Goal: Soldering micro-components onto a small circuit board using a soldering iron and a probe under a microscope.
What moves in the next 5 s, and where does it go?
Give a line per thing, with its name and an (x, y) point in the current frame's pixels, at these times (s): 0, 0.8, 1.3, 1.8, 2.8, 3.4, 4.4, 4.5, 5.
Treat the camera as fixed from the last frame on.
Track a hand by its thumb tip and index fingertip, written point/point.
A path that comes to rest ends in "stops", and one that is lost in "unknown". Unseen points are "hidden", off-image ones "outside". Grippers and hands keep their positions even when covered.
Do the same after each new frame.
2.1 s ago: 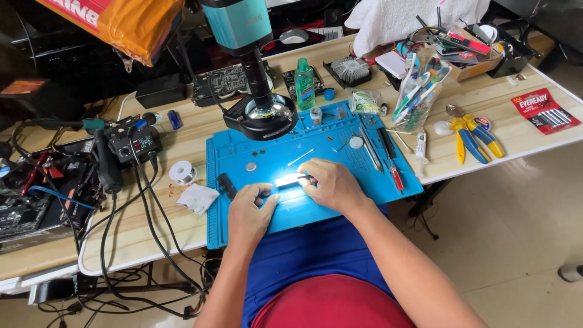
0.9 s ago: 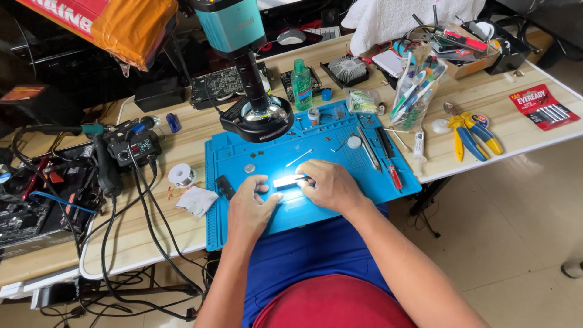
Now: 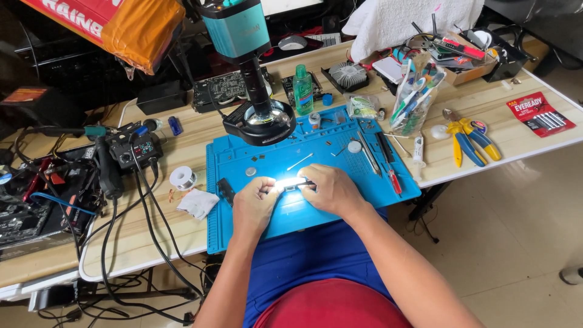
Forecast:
black tweezers: (306, 186) (326, 157) (344, 153) (330, 162) (321, 168) (318, 170) (314, 148) (313, 148) (306, 150)
right hand: (308, 185)/(312, 187) (328, 163)/(318, 162) (338, 165)/(339, 161) (314, 173)/(315, 170) (305, 177)/(305, 173) (305, 179)/(305, 175) (300, 162)/(299, 161) (298, 162)/(298, 161) (294, 165)/(292, 165)

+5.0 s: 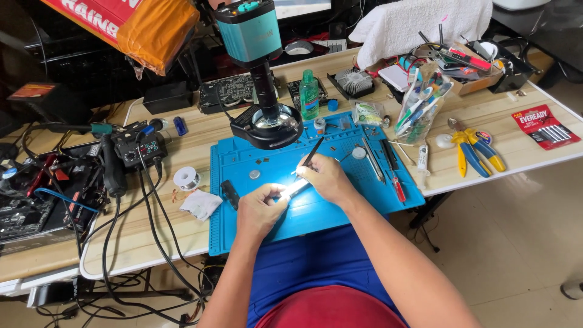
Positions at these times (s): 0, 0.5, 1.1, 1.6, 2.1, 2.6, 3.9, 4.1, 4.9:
black tweezers: (312, 154) (308, 155) (306, 155) (305, 156) (305, 156) (309, 155) (329, 141) (326, 143) (318, 146)
left hand: (287, 197)/(282, 192) (287, 198)/(284, 193) (288, 197)/(283, 193) (288, 196)/(283, 192) (288, 197)/(283, 192) (288, 196)/(284, 192) (278, 189)/(279, 186) stops
right hand: (299, 169)/(296, 169) (296, 172)/(296, 171) (294, 173)/(296, 171) (295, 174)/(296, 172) (295, 174)/(295, 172) (297, 171)/(295, 170) (318, 155)/(316, 150) (316, 156)/(314, 149) (310, 161)/(307, 155)

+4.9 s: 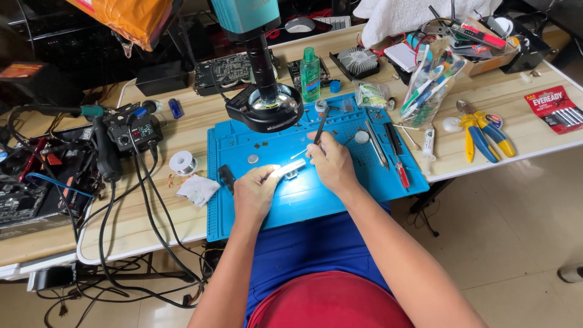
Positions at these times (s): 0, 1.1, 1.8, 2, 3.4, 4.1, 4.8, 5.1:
black tweezers: (320, 129) (312, 143) (310, 144) (309, 145) (310, 143) (312, 142) (316, 141) (321, 138)
left hand: (280, 172)/(279, 167) (285, 184)/(279, 179) (287, 185)/(281, 180) (287, 185)/(280, 180) (286, 184)/(279, 179) (285, 183)/(279, 179) (283, 182)/(279, 178) (280, 177)/(277, 174)
right hand: (311, 146)/(308, 139) (299, 159)/(297, 155) (298, 159)/(297, 157) (298, 159)/(297, 158) (298, 159)/(298, 157) (299, 157)/(298, 154) (303, 152)/(304, 147) (304, 147)/(306, 144)

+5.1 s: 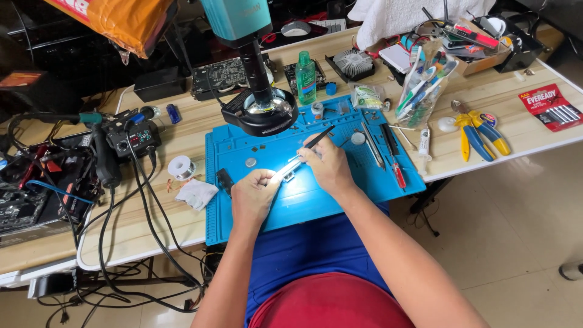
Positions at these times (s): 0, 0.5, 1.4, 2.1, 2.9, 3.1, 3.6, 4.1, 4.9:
black tweezers: (317, 139) (317, 139) (316, 139) (332, 131) (343, 142) stops
left hand: (277, 179)/(274, 177) (277, 178)/(273, 177) (273, 176)/(273, 175) (279, 178)/(275, 176) (272, 183)/(275, 179) (275, 185)/(274, 179) (274, 181)/(271, 174) (229, 139)/(218, 129) (273, 74)/(249, 56)
right hand: (300, 149)/(302, 146) (299, 149)/(302, 145) (301, 148)/(302, 144) (329, 142)/(332, 140) (303, 175)/(298, 168) (305, 177)/(298, 156) (299, 176)/(296, 172) (300, 175)/(300, 172) (300, 175)/(302, 175)

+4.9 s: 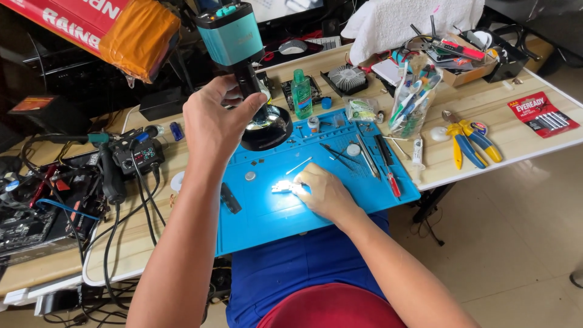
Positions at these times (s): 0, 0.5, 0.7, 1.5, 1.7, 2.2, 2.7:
left hand: (266, 96)/(244, 80) (265, 95)/(246, 85) (266, 95)/(247, 87) (265, 94)/(246, 86) (266, 94)/(246, 85) (237, 112)/(216, 97) (206, 191)/(195, 181)

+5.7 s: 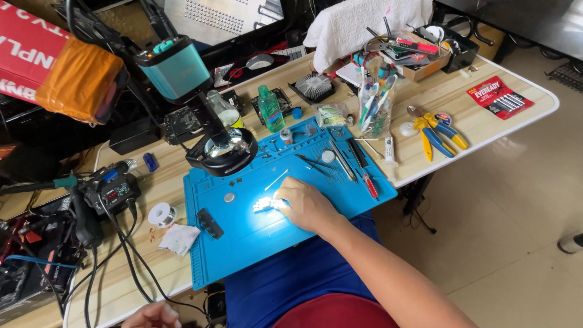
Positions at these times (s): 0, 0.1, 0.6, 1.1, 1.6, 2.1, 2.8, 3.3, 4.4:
right hand: (276, 205)/(278, 204) (277, 205)/(279, 204) (281, 208)/(279, 205) (274, 204)/(271, 198) (274, 205)/(271, 199) (271, 200)/(270, 201) (277, 204)/(282, 208) (279, 198)/(280, 203) (268, 196)/(271, 198)

